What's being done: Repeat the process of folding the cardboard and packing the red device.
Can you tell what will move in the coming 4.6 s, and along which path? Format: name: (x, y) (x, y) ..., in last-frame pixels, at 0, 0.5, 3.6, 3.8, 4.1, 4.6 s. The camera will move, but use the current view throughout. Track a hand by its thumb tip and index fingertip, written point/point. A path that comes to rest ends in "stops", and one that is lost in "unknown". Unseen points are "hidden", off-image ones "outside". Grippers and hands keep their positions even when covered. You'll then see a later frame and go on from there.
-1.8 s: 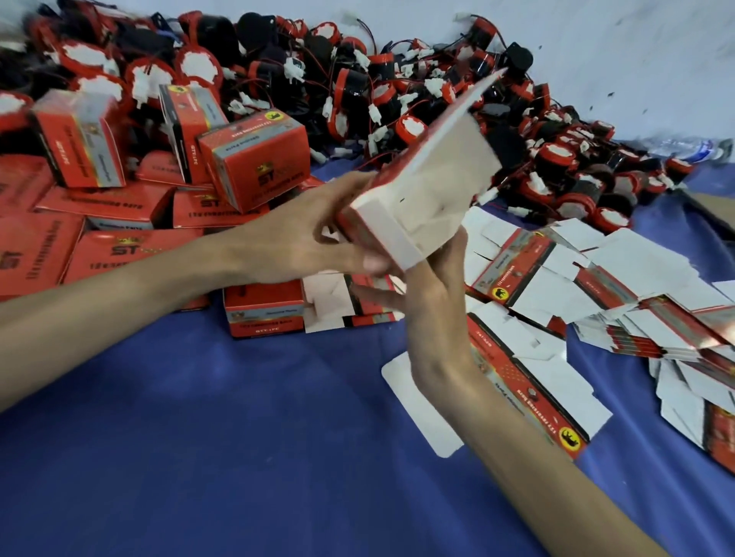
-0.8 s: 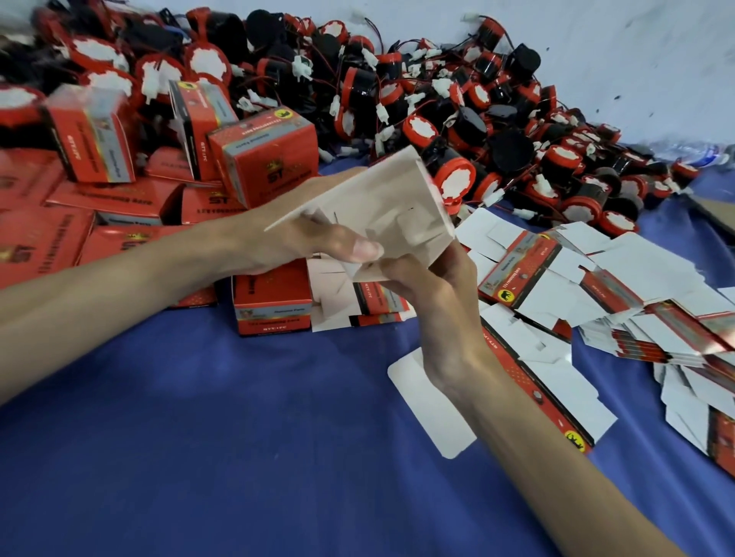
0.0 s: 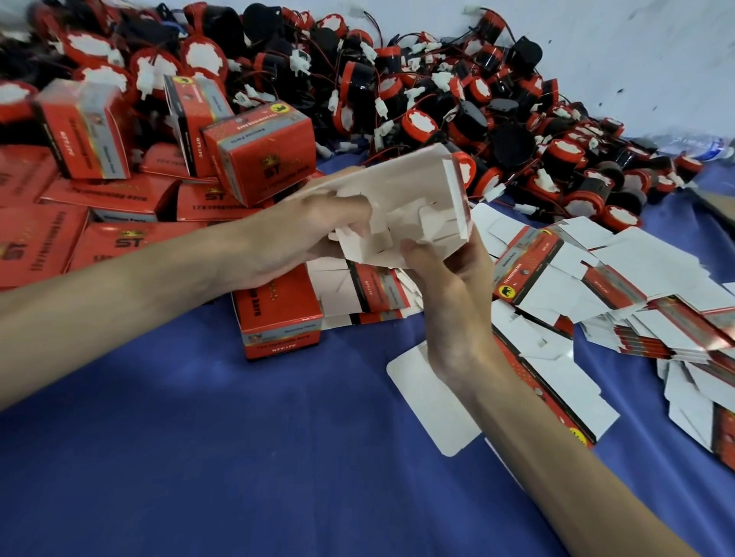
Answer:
red cardboard horn box: (402, 212) (398, 203) (445, 257) (445, 223) (384, 162) (371, 174)
left hand: (366, 229)/(398, 217) (347, 218)/(391, 198) (430, 295)/(424, 145) (433, 313)/(434, 152) (393, 230)/(364, 153) (373, 234)/(346, 163)
right hand: (402, 244)/(411, 209) (385, 232)/(413, 200) unknown

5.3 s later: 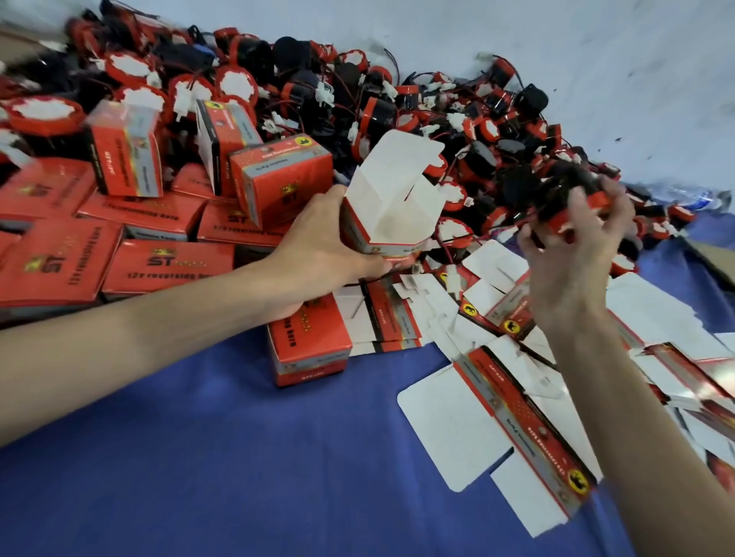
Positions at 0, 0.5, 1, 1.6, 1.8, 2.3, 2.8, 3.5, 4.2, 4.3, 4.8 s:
red cardboard horn box: (393, 204) (410, 258) (412, 262) (407, 265) (407, 265) (408, 251) (418, 252) (413, 274) (415, 280) stops
red and black horn with wire: (571, 201) (477, 233) (400, 282) (395, 278) (396, 279) (395, 277) hidden hidden hidden hidden (403, 290)
left hand: (393, 263)/(371, 199) (413, 309)/(416, 240) (408, 324)/(410, 255) (408, 274)/(387, 245) (411, 278)/(401, 240) (396, 290)/(413, 246) (416, 328)/(431, 264) (418, 330)/(430, 267) (415, 334)/(423, 273) (413, 334)/(421, 273) (410, 339)/(410, 284)
right hand: (564, 192)/(589, 180) (454, 250)/(485, 180) (407, 288)/(400, 235) (423, 298)/(423, 240) (464, 300)/(474, 288) (406, 265)/(393, 247) (393, 274)/(384, 295) (408, 274)/(381, 304) (397, 289)/(377, 299) (393, 284)/(376, 288) (383, 287)/(389, 277)

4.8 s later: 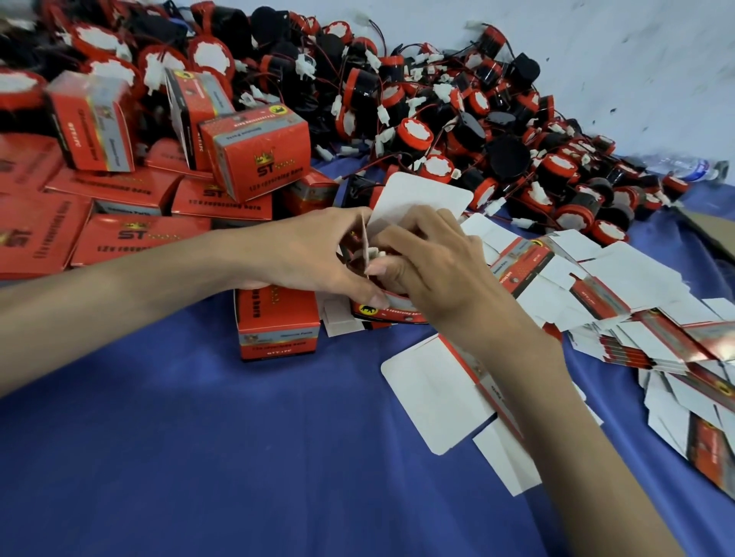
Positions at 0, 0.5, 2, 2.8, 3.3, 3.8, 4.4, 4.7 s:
red and black horn with wire: (382, 260) (398, 263) (408, 265) (463, 231) (409, 251) (387, 265) hidden hidden
left hand: (392, 309)/(392, 255) (393, 307)/(397, 254) (416, 282)/(388, 245) (410, 293)/(387, 252) (409, 292)/(398, 239) (411, 279)/(385, 245) (399, 266)/(381, 250) (395, 268)/(386, 241)
right hand: (362, 256)/(371, 249) (360, 269)/(371, 252) (406, 271)/(388, 235) (484, 212)/(444, 202) (422, 268)/(395, 229) (404, 275)/(368, 244) (367, 270)/(351, 267) (362, 274)/(355, 264)

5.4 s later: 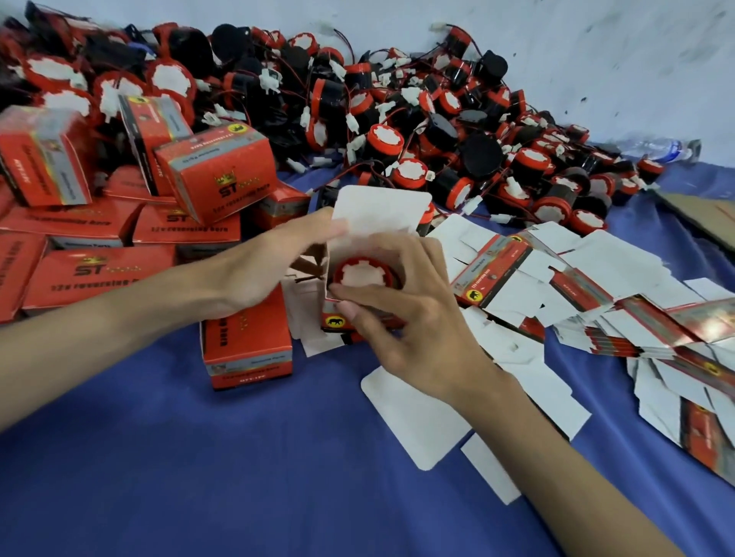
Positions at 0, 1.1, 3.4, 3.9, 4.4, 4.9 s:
red cardboard horn box: (367, 270) (354, 297) hidden (383, 264) (381, 264) (386, 272)
left hand: (337, 263)/(363, 246) (368, 306)/(380, 240) unknown
right hand: (345, 294)/(339, 284) (364, 287)/(364, 258) unknown

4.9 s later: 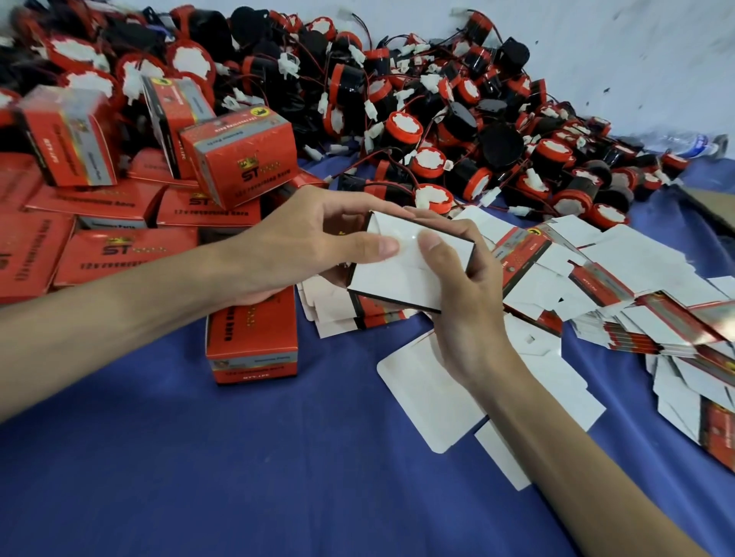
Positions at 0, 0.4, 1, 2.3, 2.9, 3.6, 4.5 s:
red cardboard horn box: (408, 260) (400, 265) (253, 204) (223, 188) stops
red and white folding carton: hidden hidden hidden (427, 242) (408, 250) (424, 230) (478, 229)
left hand: (403, 248)/(420, 217) (423, 271)/(434, 212) (264, 231)/(263, 213) (403, 236)/(411, 215) (390, 246)/(404, 224) (403, 211)/(395, 170) (495, 196)/(432, 132)
right hand: (419, 234)/(412, 225) (411, 224)/(404, 217) (424, 277)/(443, 240) (446, 225)/(500, 170) (368, 335)/(437, 191) (415, 285)/(495, 163) (578, 212)/(523, 183)

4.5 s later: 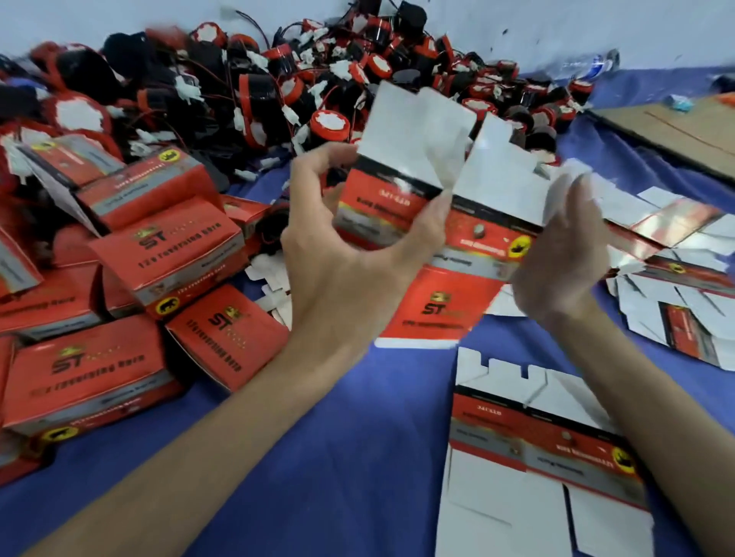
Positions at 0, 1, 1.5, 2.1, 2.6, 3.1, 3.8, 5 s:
red and white folding carton: (439, 224) (381, 262) (369, 289) (378, 292) (386, 275) (385, 268) (384, 270) (392, 246)
left hand: (450, 198)/(371, 149) (373, 205)/(374, 168) (331, 212)/(344, 210) (415, 257)/(367, 198) (412, 253)/(385, 168) (411, 243)/(390, 221) (390, 220)/(380, 210) (348, 202)/(342, 191)
right hand: (521, 179)/(465, 164) (433, 200)/(408, 194) (409, 233)/(394, 214) (407, 228)/(372, 227) (426, 204)/(399, 222) (436, 210)/(450, 164) (416, 212)/(389, 206) (367, 307)/(376, 203)

